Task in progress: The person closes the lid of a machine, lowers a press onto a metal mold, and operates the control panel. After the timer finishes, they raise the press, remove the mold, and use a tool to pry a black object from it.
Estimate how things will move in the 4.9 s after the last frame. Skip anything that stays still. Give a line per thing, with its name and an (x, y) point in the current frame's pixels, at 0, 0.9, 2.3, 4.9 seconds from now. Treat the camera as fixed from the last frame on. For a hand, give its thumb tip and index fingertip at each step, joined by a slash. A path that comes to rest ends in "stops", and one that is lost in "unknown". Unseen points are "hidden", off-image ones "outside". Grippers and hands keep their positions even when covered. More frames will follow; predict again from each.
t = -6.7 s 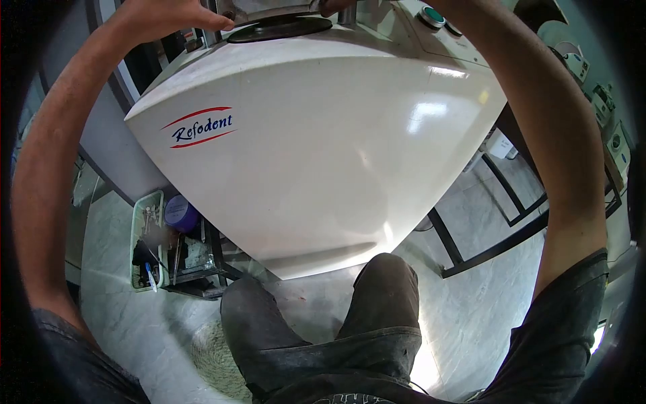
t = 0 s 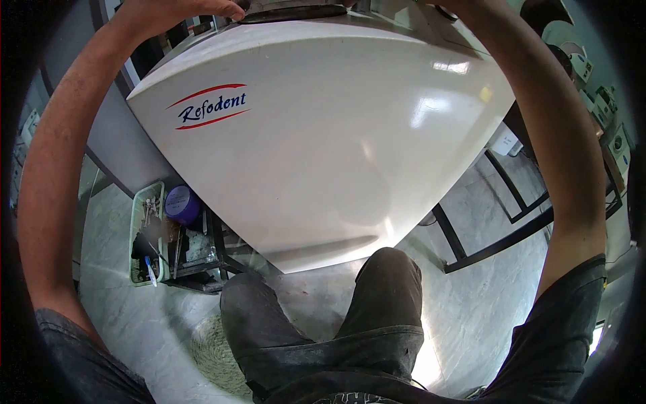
metal mold flask: (295, 3) hidden outside outside

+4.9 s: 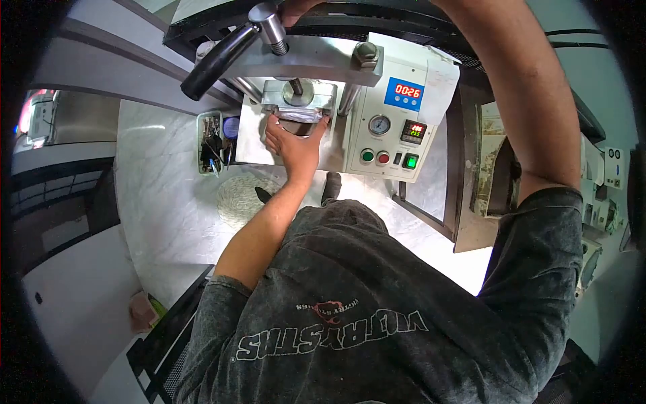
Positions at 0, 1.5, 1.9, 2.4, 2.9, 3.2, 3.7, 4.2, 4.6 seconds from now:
left hand: (327, 120)/(274, 113) (326, 119)/(277, 115) (326, 119)/(277, 116) (326, 120)/(276, 115) (326, 119)/(277, 115) (327, 120)/(277, 115) (233, 123)/(207, 118) outside outside
right hand: (310, 13)/outside (261, 38)/(274, 6) (268, 40)/(264, 7) (265, 39)/(262, 10) (265, 31)/(299, 15) (260, 36)/(319, 30) outside outside outside

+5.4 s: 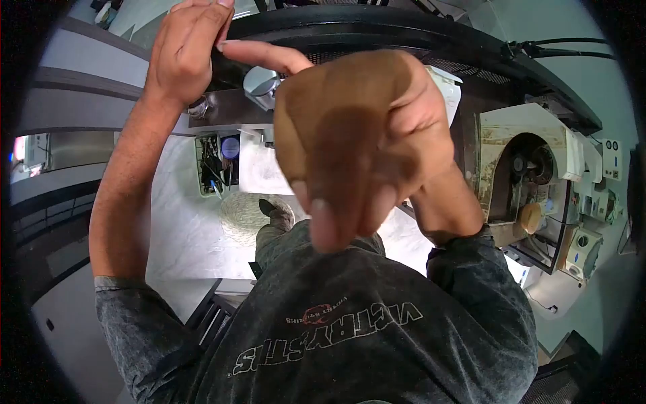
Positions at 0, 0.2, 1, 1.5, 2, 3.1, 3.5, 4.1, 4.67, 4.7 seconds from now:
press screw with black-grip T-handle: (260, 83) (246, 79) (296, 131) (281, 101) (281, 85) (282, 77) (284, 76) (285, 74) (281, 87) (281, 86)
left hand: (203, 26)/outside (216, 25)/(221, 6) (324, 63)/(279, 69) (295, 67)/(270, 41) (299, 65)/(267, 43) (298, 54)/(258, 52) (293, 63)/(278, 40) (293, 54)/(285, 36) (303, 70)/(277, 50) (302, 69)/(276, 49)
right hand: (355, 227)/(317, 190) (341, 210)/(301, 176) (368, 369)/(357, 358) outside (356, 283)/(353, 264) unknown

